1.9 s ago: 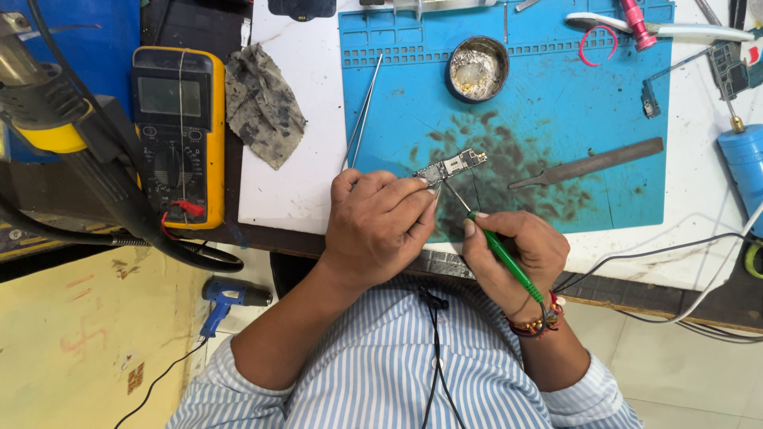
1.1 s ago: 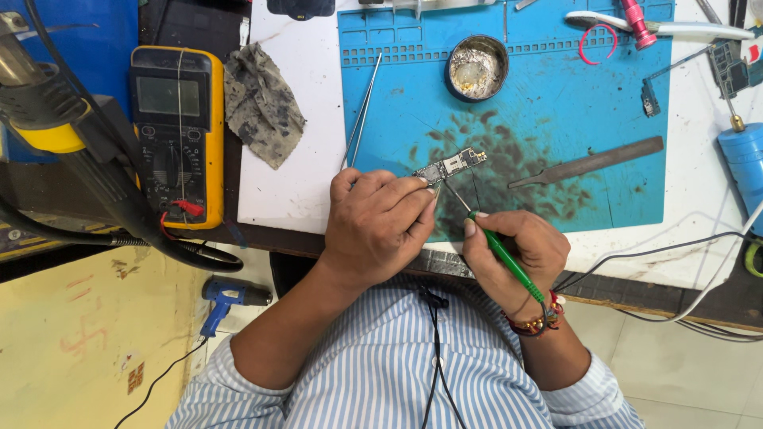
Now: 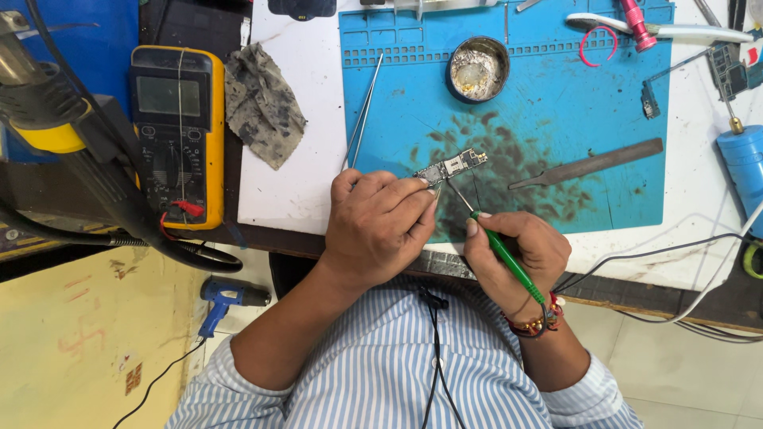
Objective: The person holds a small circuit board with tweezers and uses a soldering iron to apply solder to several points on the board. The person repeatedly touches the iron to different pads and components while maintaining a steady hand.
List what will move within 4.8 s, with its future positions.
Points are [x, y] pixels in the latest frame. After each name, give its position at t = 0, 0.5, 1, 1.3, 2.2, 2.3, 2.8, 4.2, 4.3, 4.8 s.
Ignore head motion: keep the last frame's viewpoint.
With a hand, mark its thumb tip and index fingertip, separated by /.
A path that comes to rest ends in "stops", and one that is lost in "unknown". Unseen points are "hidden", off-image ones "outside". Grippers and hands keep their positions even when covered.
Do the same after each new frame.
green soldering iron: [502, 250] [500, 251] [502, 251] [503, 252] [513, 245] [514, 244] [526, 244] stops
small circuit board: [448, 167] [447, 167] [448, 167] [448, 167] [450, 168] [452, 167] [450, 183] [449, 177] stops
left hand: [432, 206]/[429, 195] [432, 205]/[430, 195] [432, 205]/[430, 194] [433, 206]/[430, 195] [432, 201]/[427, 157] [433, 211]/[430, 170] [451, 239]/[443, 200] [454, 233]/[444, 201] stops
right hand: [474, 222]/[485, 222] [471, 222]/[484, 220] [472, 222]/[485, 221] [477, 222]/[490, 222] [490, 218]/[508, 208] [491, 217]/[510, 208] [503, 223]/[514, 210] [512, 219]/[515, 221] [510, 219]/[513, 223] [502, 215]/[507, 221]

